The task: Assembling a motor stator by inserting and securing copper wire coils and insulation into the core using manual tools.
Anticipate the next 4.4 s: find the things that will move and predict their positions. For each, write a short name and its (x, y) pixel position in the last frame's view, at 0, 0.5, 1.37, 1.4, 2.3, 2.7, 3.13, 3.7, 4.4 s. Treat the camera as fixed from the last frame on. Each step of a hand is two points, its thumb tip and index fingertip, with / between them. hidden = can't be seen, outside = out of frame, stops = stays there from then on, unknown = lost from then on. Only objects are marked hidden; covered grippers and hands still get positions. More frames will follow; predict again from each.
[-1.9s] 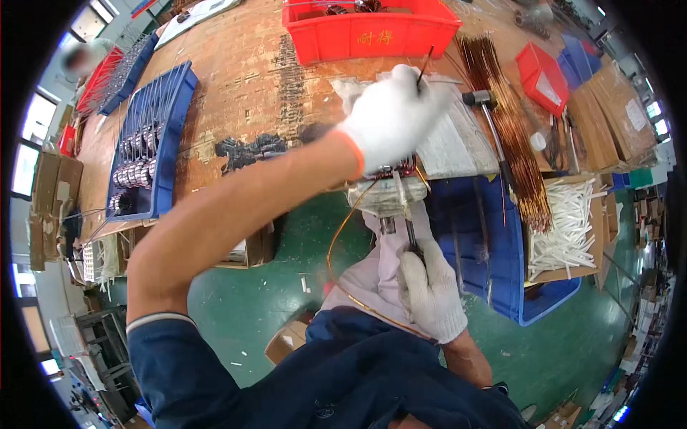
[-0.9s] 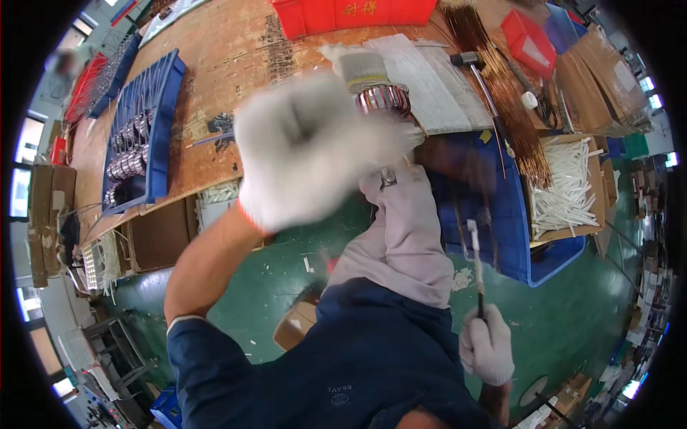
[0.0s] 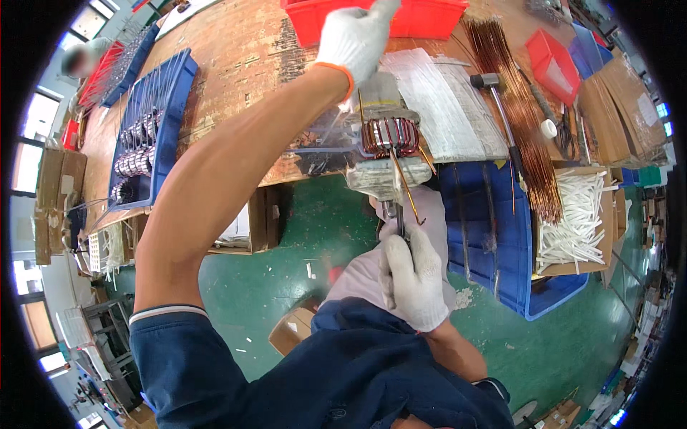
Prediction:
copper-wound ring core: (389, 135) (389, 135) (389, 135) (389, 135) (389, 135) (389, 135) (396, 138) (418, 147) (358, 133)
hook tool with dark handle: (399, 211) (402, 184) (453, 318) (473, 321) (457, 163) (437, 108) (444, 92) (425, 92) (425, 92)
copper wire with hooked end: (361, 102) (424, 164) (430, 159) (436, 160) (407, 194) (407, 212) (394, 216) (374, 222) (375, 75)
metal vise handle: (389, 209) (389, 209) (389, 209) (389, 209) (389, 209) (380, 209) (374, 209) (367, 209) (380, 211)
left hand: (394, 8)/(385, 36) (458, 51)/(429, 75) (429, 76)/(397, 74) (435, 80)/(401, 74) (382, 162)/(362, 116) (392, 167)/(363, 128) (386, 165)/(365, 124) (361, 147)/(383, 145) (324, 153)/(336, 113)
right hand: (394, 239)/(384, 237) (403, 224)/(397, 220) (447, 359)/(445, 356) (458, 366)/(457, 364) (414, 220)/(407, 217) (447, 162)/(416, 183) (449, 118)/(463, 103) (385, 223)/(389, 216) (371, 246)/(385, 225)

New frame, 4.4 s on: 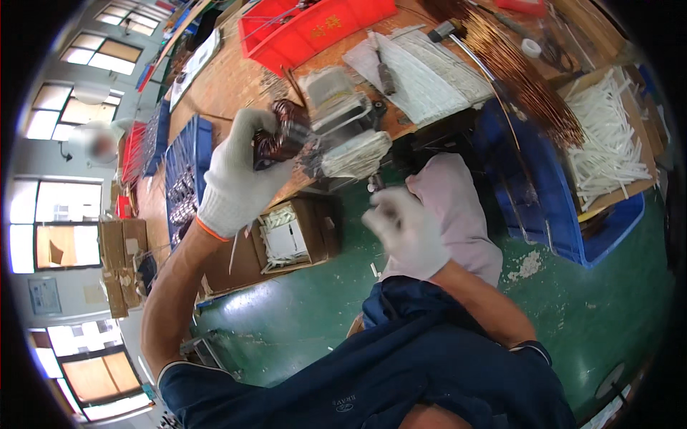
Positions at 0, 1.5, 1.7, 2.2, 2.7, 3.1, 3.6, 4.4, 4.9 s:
copper-wound ring core: (282, 131) (316, 124) (310, 127) (320, 131) (312, 133) (303, 194) (313, 183) (293, 130) (341, 132)
copper wire with hooked end: (292, 84) hidden hidden (304, 174) (309, 177) (338, 169) (316, 172) (289, 178) (335, 199)
left hand: (284, 154)/(275, 124) (302, 142)/(312, 115) (297, 145)/(311, 118) (308, 144)/(325, 136) (286, 143)/(324, 127) (292, 206)/(344, 177) (303, 178)/(343, 162) (286, 91)/(313, 102) (324, 90)/(358, 104)
right hand: (369, 218)/(378, 197) (375, 225)/(372, 207) (374, 161)/(371, 128) (354, 137)/(327, 92) (355, 139)/(330, 95) (352, 161)/(322, 142) (372, 166)/(324, 131) (378, 120)/(363, 109) (357, 107)/(345, 97)

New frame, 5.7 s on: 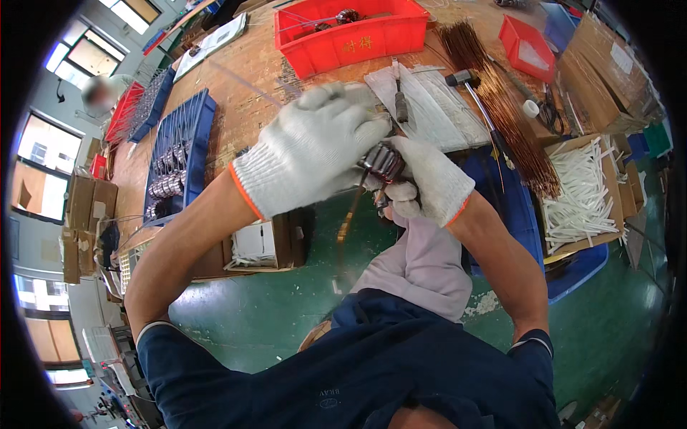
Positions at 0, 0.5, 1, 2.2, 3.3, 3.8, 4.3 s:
copper-wound ring core: (382, 163) (364, 141) (377, 154) (340, 142) stops
copper wire with hooked end: (348, 220) (301, 155) (363, 93) (305, 99) (310, 96) (329, 118) (329, 118)
metal vise handle: (381, 202) (381, 202) (381, 202) (395, 204) (375, 197) (366, 207) (371, 200)
left hand: (351, 171)/(383, 126) (371, 163)/(366, 142) (348, 193)/(343, 153) (343, 154)/(344, 123) (340, 150)/(341, 118) (315, 200)/(336, 194) (282, 170)/(293, 201)
right hand: (389, 136)/(373, 157) (391, 154)/(376, 130) (392, 135)/(378, 155) (401, 210)/(402, 200) (402, 206)/(381, 171) (343, 240)/(343, 223) (461, 240)/(455, 239)

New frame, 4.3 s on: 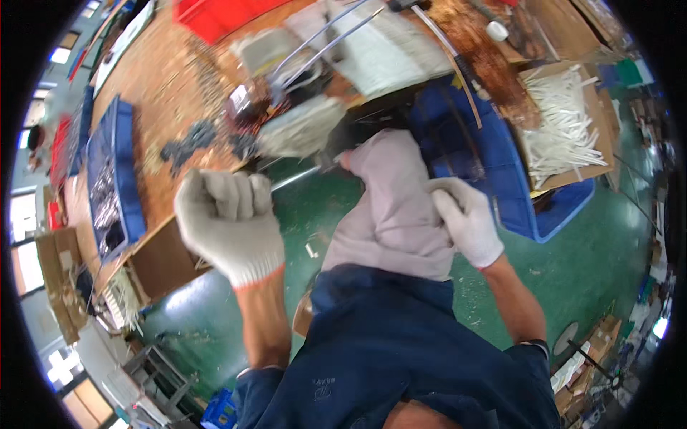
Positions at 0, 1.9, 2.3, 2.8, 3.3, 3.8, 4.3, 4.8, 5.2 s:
long copper wire strands: hidden hidden (561, 126) (555, 182) (555, 136) (588, 186) (427, 227) (403, 232) (383, 226)
white insulation sleeve: hidden hidden hidden (581, 89) hidden hidden hidden hidden (258, 83)
left hand: (189, 172)/(211, 207) (257, 124)/(242, 105) (265, 115)/(245, 99) (240, 139)/(242, 131) (233, 119)/(224, 105) (265, 137)/(242, 82) (189, 98)/(178, 77) (390, 251)/(398, 248) (227, 108)/(248, 118)

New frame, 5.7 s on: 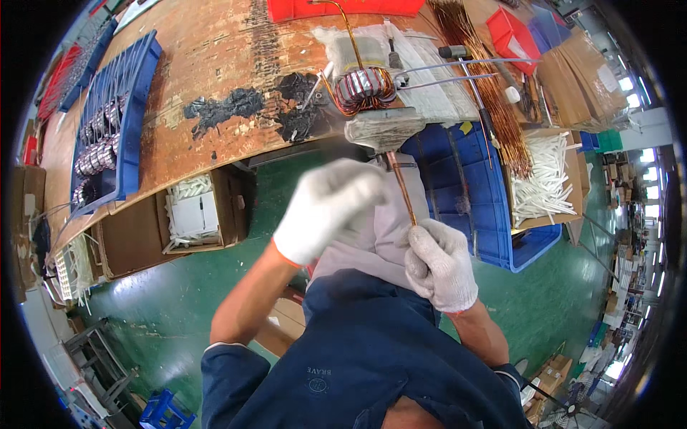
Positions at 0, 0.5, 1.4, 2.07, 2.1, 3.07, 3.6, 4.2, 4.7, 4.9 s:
long copper wire strands: (408, 204) (395, 163) (350, 93) (389, 112) (390, 113) (388, 112) (389, 118) (383, 127) (383, 123) (401, 123)
left hand: (377, 176)/(379, 176) (341, 142)/(345, 141) (302, 85)/(299, 81) (318, 69)/(292, 101) (318, 71)/(290, 104) (311, 71)/(299, 106) (316, 109)/(290, 131) (317, 71)/(324, 70) (338, 77)/(347, 77) (339, 86)/(341, 76)
right hand: (416, 230)/(400, 247) (408, 198)/(398, 202) (407, 140)/(402, 147) (399, 124)/(395, 141) (399, 123)/(395, 141) (397, 122)/(393, 144) (407, 136)/(400, 145) (384, 151)/(380, 158) (391, 143)/(382, 159) (414, 134)/(411, 148)

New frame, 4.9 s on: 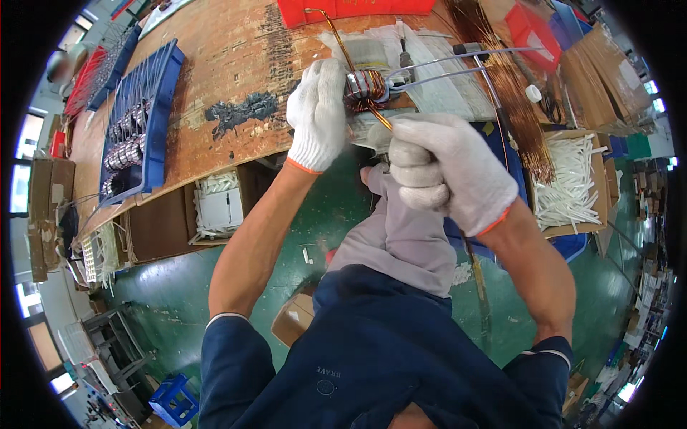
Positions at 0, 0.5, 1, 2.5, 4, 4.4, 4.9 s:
hook tool with dark handle: (405, 55) (405, 55) (405, 55) hidden hidden (417, 220) (384, 165)
long copper wire strands: (383, 120) (462, 154) (357, 35) (357, 57) hidden hidden hidden
left hand: (339, 86)/(342, 77) (320, 57)/(330, 61) (383, 107)/(354, 91) (379, 105)/(362, 79) (334, 72)/(337, 43) (334, 50)/(345, 41) (362, 86)/(349, 44)
right hand: (399, 130)/(394, 145) (540, 202)/(520, 156) outside outside (406, 56)/(410, 49) (420, 254)/(404, 252) (379, 207)/(356, 208)

